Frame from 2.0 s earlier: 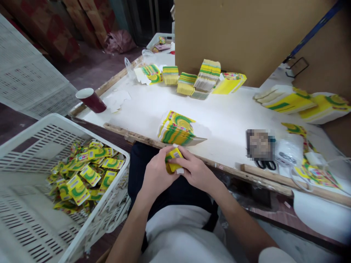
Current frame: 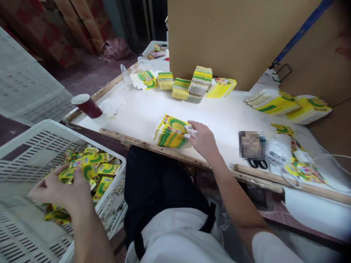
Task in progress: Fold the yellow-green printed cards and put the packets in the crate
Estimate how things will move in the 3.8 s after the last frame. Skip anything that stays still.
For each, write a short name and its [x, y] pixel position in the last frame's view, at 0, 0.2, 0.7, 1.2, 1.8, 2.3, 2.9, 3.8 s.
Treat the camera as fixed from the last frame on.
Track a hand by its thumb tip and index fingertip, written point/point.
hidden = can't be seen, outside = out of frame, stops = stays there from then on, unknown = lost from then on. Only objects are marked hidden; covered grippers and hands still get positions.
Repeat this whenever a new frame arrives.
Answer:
yellow-green printed card packet: [177, 125] [175, 126] [160, 136] [143, 161] [157, 161] [168, 160] [168, 161] [172, 163]
left hand: [86, 165]/[68, 160] [107, 162]/[93, 158] [150, 156]/[148, 145] [133, 159]/[146, 151] [152, 156]/[151, 154] [177, 178]/[169, 151] [179, 170]/[170, 152] [180, 174]/[174, 152]
right hand: [189, 136]/[186, 125] [188, 135]/[181, 129] [174, 150]/[175, 139] [151, 184]/[157, 167] [169, 166]/[168, 166] [181, 156]/[171, 159] [179, 159]/[168, 163] [183, 150]/[177, 137]

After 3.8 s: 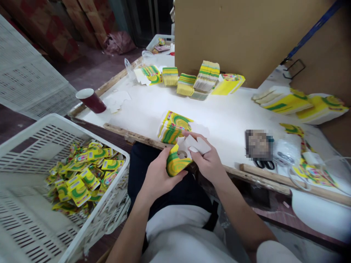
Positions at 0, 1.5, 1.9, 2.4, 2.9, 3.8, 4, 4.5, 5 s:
yellow-green printed card packet: [179, 160] [179, 159] [181, 160] [181, 162] [181, 162] [181, 162] [182, 162] [184, 167] [183, 167]
right hand: [191, 147]/[185, 134] [187, 157]/[181, 135] [192, 146]/[185, 139] [192, 147]/[187, 146] [192, 148]/[186, 144] [198, 147]/[186, 141] [196, 148]/[184, 141] [190, 155]/[183, 151] [192, 154]/[181, 147]

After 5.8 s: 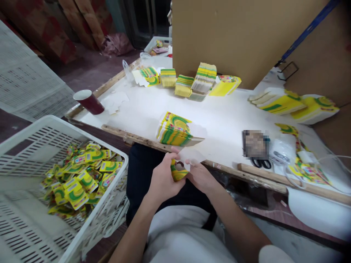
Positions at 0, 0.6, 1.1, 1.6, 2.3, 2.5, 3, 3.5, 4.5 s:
yellow-green printed card packet: [180, 169] [173, 163] [177, 163] [178, 166] [170, 162] [173, 164] [174, 167] [172, 160] [176, 163]
left hand: [183, 176]/[179, 159] [178, 170]/[170, 155] [177, 170]/[173, 153] [175, 172]/[176, 155] [177, 171]/[166, 149] [181, 176]/[172, 154] [177, 177]/[171, 156] [179, 168]/[166, 151] [180, 172]/[166, 150]
right hand: [183, 160]/[174, 147] [177, 169]/[166, 154] [188, 154]/[181, 140] [189, 169]/[175, 152] [194, 160]/[190, 155] [194, 170]/[183, 165] [196, 162]/[183, 164] [188, 166]/[186, 161] [184, 165]/[182, 158]

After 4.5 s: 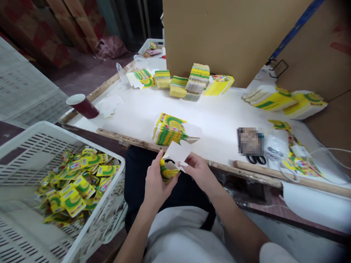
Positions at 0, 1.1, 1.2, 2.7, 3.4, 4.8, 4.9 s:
yellow-green printed card packet: [172, 164] [175, 171] [171, 170] [171, 172] [169, 173] [168, 161] [167, 162]
left hand: [176, 173]/[161, 152] [179, 180]/[173, 166] [178, 179]/[177, 170] [172, 180]/[172, 162] [172, 182]/[170, 163] [164, 166]/[157, 159] [163, 166]/[156, 159]
right hand: [179, 165]/[177, 159] [184, 166]/[169, 153] [173, 181]/[169, 152] [179, 178]/[169, 173] [180, 178]/[171, 177] [178, 161]/[178, 139] [175, 162]/[177, 139]

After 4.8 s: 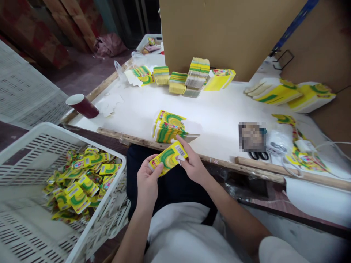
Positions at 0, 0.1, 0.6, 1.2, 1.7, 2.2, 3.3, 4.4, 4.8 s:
yellow-green printed card packet: [168, 159] [167, 159] [144, 158] hidden hidden hidden hidden hidden hidden
yellow-green printed card packet: [172, 121] [172, 121] [172, 121] [172, 121] [174, 119] [155, 141] [160, 159] [175, 151] [175, 153]
left hand: [163, 163]/[157, 156] [162, 163]/[156, 156] [137, 163]/[130, 156] [134, 158]/[129, 154] [151, 156]/[149, 152] [142, 136]/[157, 130] [151, 146]/[158, 149] [177, 152]/[174, 148] [169, 152]/[172, 155]
right hand: [177, 158]/[177, 136] [175, 159]/[176, 136] [171, 157]/[168, 138] [188, 128]/[181, 120] [186, 129]/[184, 121] [170, 155]/[171, 147] [166, 164]/[163, 153] [184, 143]/[180, 148] [177, 150]/[171, 153]

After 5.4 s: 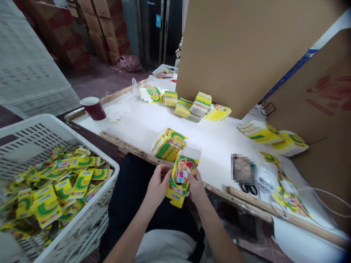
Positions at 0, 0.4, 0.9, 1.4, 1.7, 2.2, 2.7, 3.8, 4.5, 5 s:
yellow-green printed card packet: [182, 176] [181, 176] [167, 175] [190, 166] [193, 168] [193, 172] [190, 175] [205, 176] [201, 149] [211, 156]
stack of flat yellow-green cards: [170, 145] [170, 145] [170, 145] [170, 145] [170, 145] [170, 145] [179, 148] [175, 146] [173, 146] [177, 144]
left hand: [172, 170]/[172, 170] [166, 169]/[168, 165] [164, 168]/[165, 161] [175, 173]/[174, 165] [178, 176]/[177, 169] [178, 172]/[176, 167] [184, 146]/[178, 135] [187, 154]/[185, 139] [172, 143]/[168, 132] [191, 161]/[184, 137]
right hand: [183, 170]/[179, 166] [175, 172]/[174, 165] [164, 194]/[170, 162] [182, 177]/[187, 157] [185, 177]/[190, 159] [186, 180]/[191, 162] [185, 184]/[188, 166] [196, 176]/[199, 162] [194, 151]/[198, 143] [200, 161]/[202, 147]

